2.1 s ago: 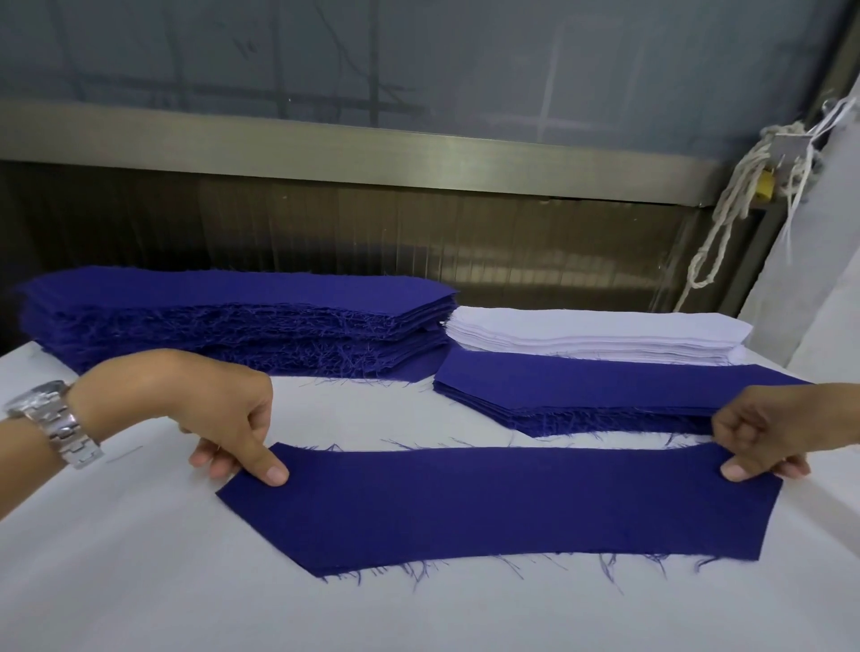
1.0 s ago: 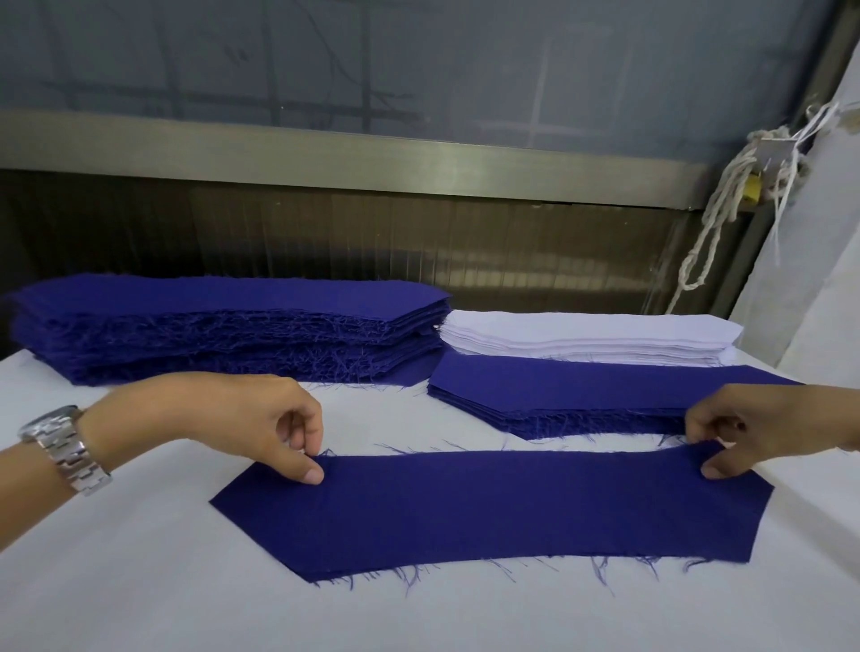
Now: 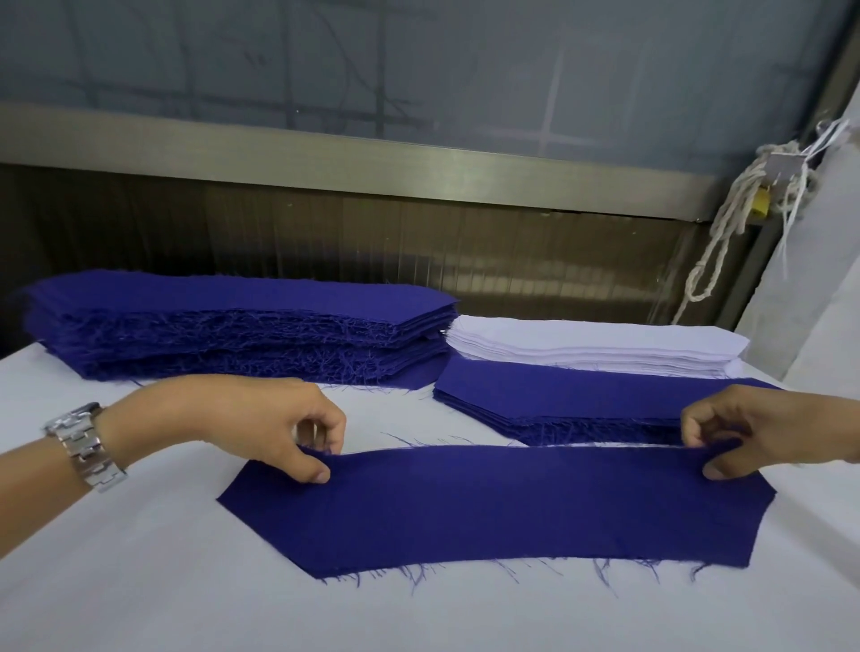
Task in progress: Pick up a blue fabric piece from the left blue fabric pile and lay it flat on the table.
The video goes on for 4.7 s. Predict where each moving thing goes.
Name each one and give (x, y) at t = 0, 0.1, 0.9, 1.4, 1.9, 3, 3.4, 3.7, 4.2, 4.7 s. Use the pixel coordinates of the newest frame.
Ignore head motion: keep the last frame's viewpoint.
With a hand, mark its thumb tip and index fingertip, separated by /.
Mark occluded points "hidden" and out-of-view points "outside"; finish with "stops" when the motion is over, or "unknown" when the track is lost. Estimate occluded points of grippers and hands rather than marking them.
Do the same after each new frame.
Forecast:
layered blue fabric piece: (508, 503) (509, 505) (525, 449) (569, 387) (627, 389) (616, 395) (619, 396) (619, 395) (621, 393) (614, 397)
left hand: (335, 480)/(334, 468) (336, 479)/(332, 465) (342, 428)/(354, 426) (394, 379)/(385, 381) (477, 362)/(474, 368) (467, 375)/(447, 369) (469, 374)/(451, 374) (468, 378)/(450, 388) (460, 373)/(445, 391) (419, 305)/(396, 326)
right hand: (694, 467)/(686, 455) (697, 473)/(679, 461) (729, 399)/(705, 404) (758, 368)/(735, 365) (785, 368)/(803, 381) (770, 393)/(803, 411) (783, 396)/(827, 413) (786, 401)/(820, 423) (787, 404)/(810, 428) (671, 345)/(677, 334)

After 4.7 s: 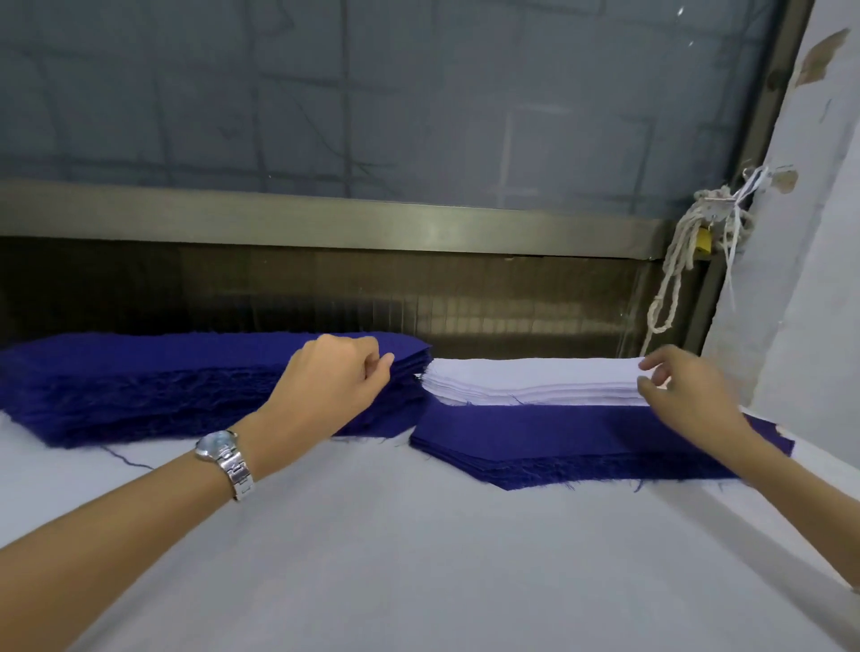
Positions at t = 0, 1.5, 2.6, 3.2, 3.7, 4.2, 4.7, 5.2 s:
blue fabric piece: (222, 351) (244, 351) (265, 331) (386, 424) (436, 549) (452, 556) (450, 555) (443, 561)
left hand: (389, 355)/(368, 377) (212, 353)/(207, 325) (122, 311)/(122, 298) (194, 386)/(205, 390) (232, 501)/(220, 527) (244, 527)/(193, 523) (236, 522)/(200, 499) (244, 451)/(229, 447)
right hand: (636, 378)/(641, 367) (405, 320)/(410, 317) (443, 296)/(441, 296) (594, 402)/(585, 405) (647, 497)/(650, 500) (653, 512)/(668, 505) (669, 520)/(692, 507) (667, 484)/(708, 490)

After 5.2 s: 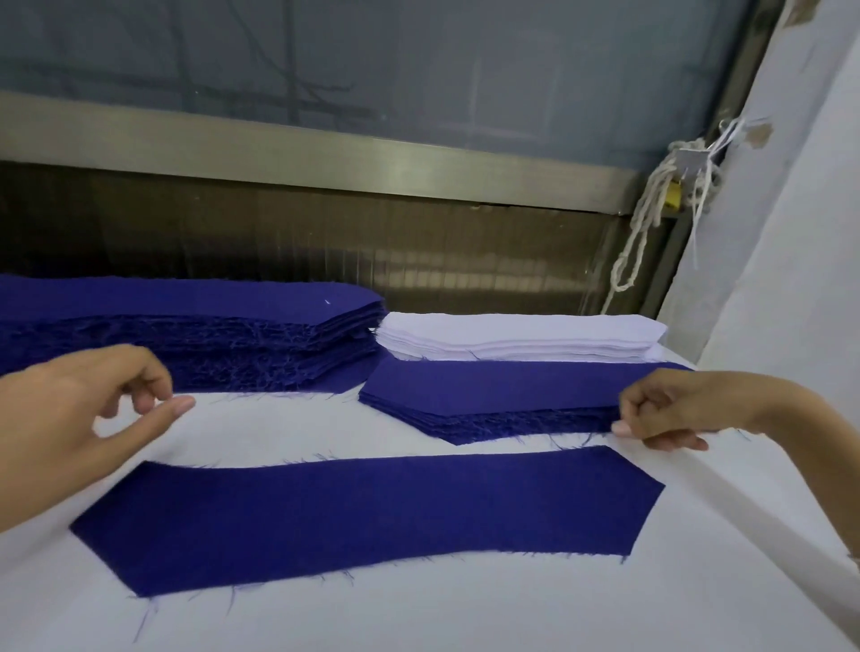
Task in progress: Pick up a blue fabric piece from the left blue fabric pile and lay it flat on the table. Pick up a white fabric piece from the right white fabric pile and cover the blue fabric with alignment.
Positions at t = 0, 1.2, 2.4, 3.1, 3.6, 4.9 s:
white fabric piece: (521, 328) (519, 329) (522, 311) (423, 354) (396, 474) (387, 505)
left hand: (167, 407)/(150, 403) (420, 314)/(413, 316) (418, 279)/(408, 279) (246, 322)/(232, 355) (169, 448)/(158, 469) (167, 492)/(118, 498)
right hand: (615, 438)/(653, 442) (636, 318)/(647, 337) (662, 305)/(654, 300) (600, 337)/(603, 347) (604, 446)/(614, 449) (590, 467)/(598, 468)

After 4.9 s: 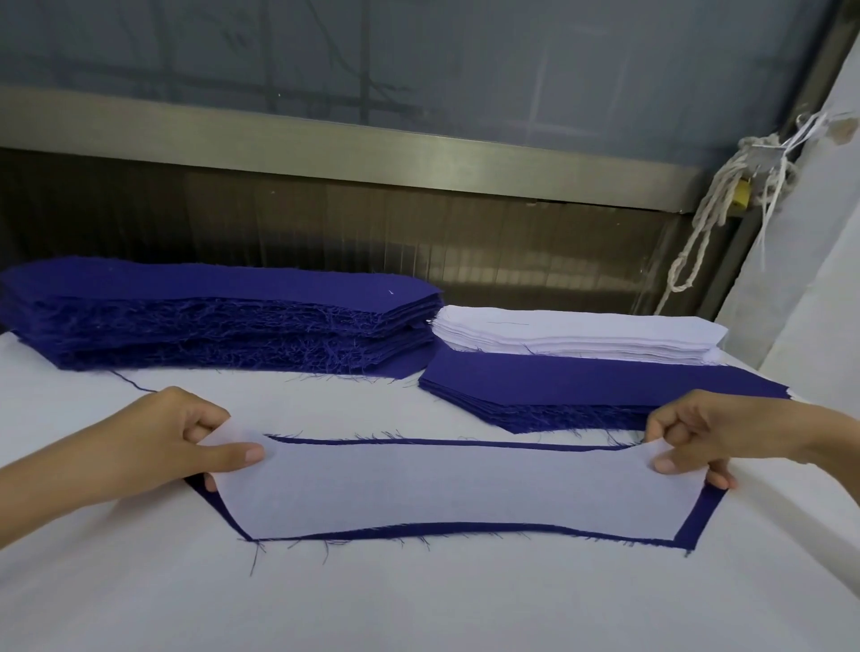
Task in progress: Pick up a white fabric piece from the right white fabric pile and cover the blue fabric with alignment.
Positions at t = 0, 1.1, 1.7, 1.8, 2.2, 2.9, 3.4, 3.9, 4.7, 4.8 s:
white fabric piece with thread: (580, 327) (580, 327) (580, 327) (580, 327) (580, 327) (580, 321) (581, 319) (579, 319) (527, 315) (511, 331)
left hand: (260, 455)/(210, 459) (214, 434)/(194, 430) (359, 320)/(357, 316) (402, 305)/(401, 298) (471, 297)/(486, 294) (479, 299)/(477, 311) (473, 310)/(474, 287) (475, 305)/(477, 302) (377, 272)/(365, 294) (343, 288)/(336, 312)
right hand: (649, 463)/(656, 465) (676, 467)/(688, 459) (666, 338)/(664, 347) (677, 324)/(672, 331) (708, 322)/(703, 335) (700, 324)/(697, 333) (714, 322)/(709, 312) (716, 324)/(713, 317) (706, 329)/(710, 339) (701, 346)/(712, 356)

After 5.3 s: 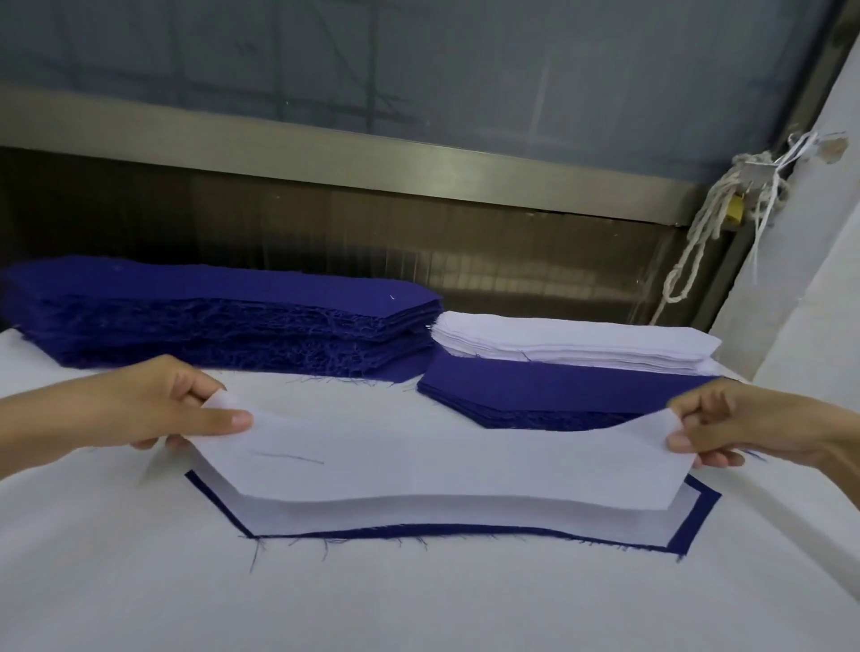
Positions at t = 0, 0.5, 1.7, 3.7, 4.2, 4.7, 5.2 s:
white fabric piece with thread: (450, 462) (446, 485) (445, 486) (453, 485) stops
left hand: (250, 418)/(251, 428) (248, 448)/(211, 446) (243, 453)/(228, 422) (206, 493)/(252, 392) (202, 474)/(259, 398) (172, 488)/(266, 399) (169, 483)/(268, 426)
right hand: (668, 451)/(684, 457) (656, 476)/(687, 482) (657, 477)/(671, 475) (674, 487)/(653, 456) unknown

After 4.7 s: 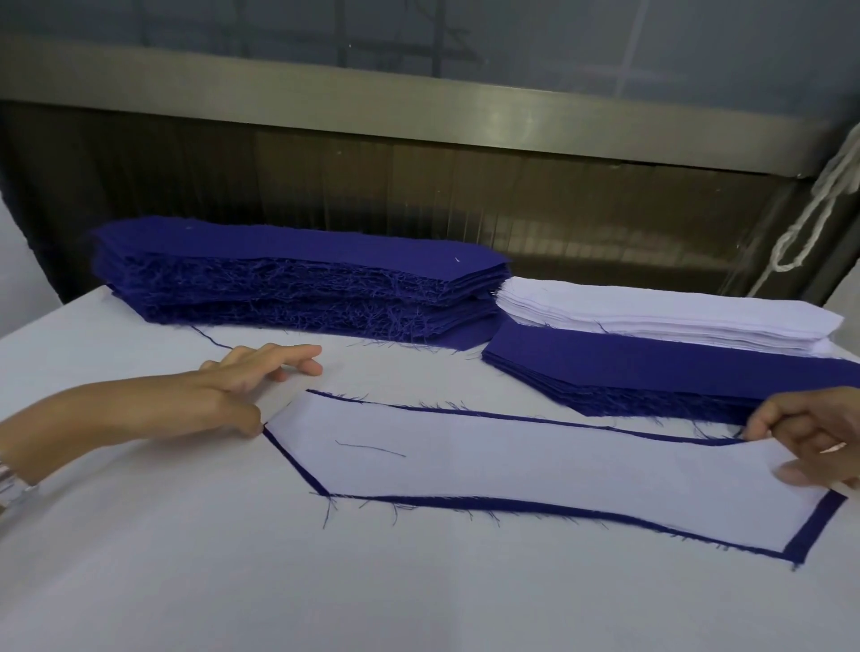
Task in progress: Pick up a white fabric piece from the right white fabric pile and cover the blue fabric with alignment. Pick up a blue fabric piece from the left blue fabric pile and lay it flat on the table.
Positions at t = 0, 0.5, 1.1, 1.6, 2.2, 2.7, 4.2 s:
blue fabric piece with white speck: (305, 246) (305, 246) (305, 246) (305, 246) (308, 241) (313, 241) (444, 255)
left hand: (248, 441)/(332, 360) (244, 436)/(333, 387) (284, 375)/(306, 373) (256, 230)/(268, 220) (320, 231)/(320, 223) (328, 242)/(341, 209) (273, 211)/(283, 202)
right hand: (745, 465)/(713, 428) (779, 484)/(749, 446) (784, 458)/(779, 445) (598, 294)/(590, 302) (469, 243)/(474, 251) (476, 243)/(480, 234) (661, 245)/(663, 249)

